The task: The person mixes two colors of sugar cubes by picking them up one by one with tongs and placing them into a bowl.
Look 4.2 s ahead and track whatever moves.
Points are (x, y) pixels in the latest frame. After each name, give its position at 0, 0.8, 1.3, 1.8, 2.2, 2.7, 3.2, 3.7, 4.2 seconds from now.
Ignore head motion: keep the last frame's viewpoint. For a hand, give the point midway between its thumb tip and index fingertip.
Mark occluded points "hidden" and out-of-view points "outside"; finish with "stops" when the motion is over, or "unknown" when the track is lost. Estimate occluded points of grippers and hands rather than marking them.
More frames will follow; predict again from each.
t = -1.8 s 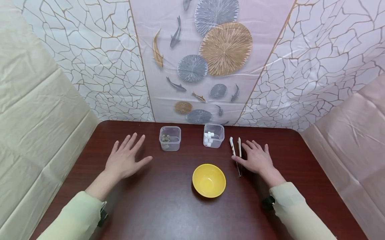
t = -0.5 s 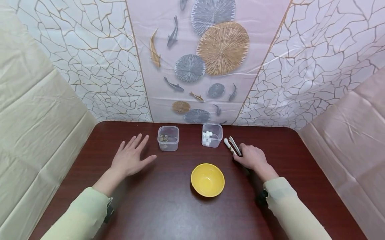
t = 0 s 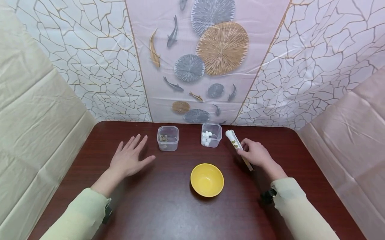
white-tipped metal tongs: (239, 149) (248, 142) (249, 142) (246, 142) (243, 142) (239, 144) (232, 139) (210, 132) (195, 131)
right hand: (243, 149) (250, 142) (249, 140) (243, 139) (240, 140) (237, 142) (230, 139) (211, 135) (198, 133)

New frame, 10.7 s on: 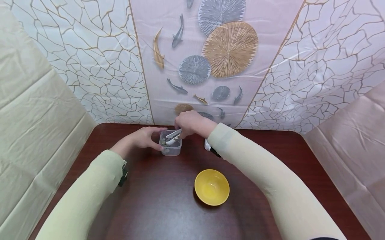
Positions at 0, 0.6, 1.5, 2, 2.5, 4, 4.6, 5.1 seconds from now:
white-tipped metal tongs: (179, 133) (174, 134) (174, 134) (183, 129) (198, 128) (221, 175) (206, 146) (190, 132)
brown sugar cube: hidden hidden hidden (167, 137) (178, 134) (203, 188) (212, 193) (212, 193)
right hand: (186, 134) (182, 134) (182, 134) (189, 131) (206, 129) (229, 174) (212, 146) (197, 131)

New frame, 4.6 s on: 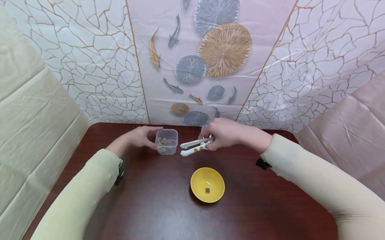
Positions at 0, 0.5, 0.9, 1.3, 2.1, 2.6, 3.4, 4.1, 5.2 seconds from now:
white-tipped metal tongs: (202, 144) (186, 131) (181, 131) (177, 134) (174, 138) (175, 135) (184, 128) (204, 140) (217, 171)
brown sugar cube: hidden hidden hidden hidden hidden hidden hidden (185, 148) (199, 182)
right hand: (208, 144) (193, 130) (188, 131) (185, 133) (180, 137) (182, 133) (190, 128) (210, 139) (223, 171)

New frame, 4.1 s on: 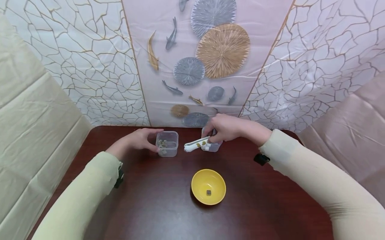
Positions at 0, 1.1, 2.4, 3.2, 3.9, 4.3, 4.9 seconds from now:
white-tipped metal tongs: (204, 141) (217, 173) (184, 133) (175, 135) (170, 136) (171, 135) (177, 133)
brown sugar cube: (185, 149) (200, 184) (203, 191) stops
right hand: (210, 141) (224, 172) (189, 133) (182, 135) (176, 136) (178, 136) (183, 134)

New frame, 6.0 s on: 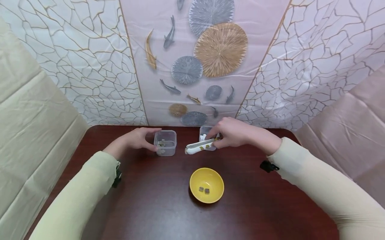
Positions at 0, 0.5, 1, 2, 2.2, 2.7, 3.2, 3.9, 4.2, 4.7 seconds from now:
white-tipped metal tongs: (207, 144) (220, 162) (213, 172) (186, 133) (181, 129) (176, 133) (173, 136) (174, 134) (178, 131) (184, 131)
brown sugar cube: (186, 153) (200, 172) (195, 183) (202, 187) stops
right hand: (214, 143) (227, 161) (220, 171) (192, 133) (189, 128) (182, 133) (180, 135) (181, 135) (185, 133) (189, 132)

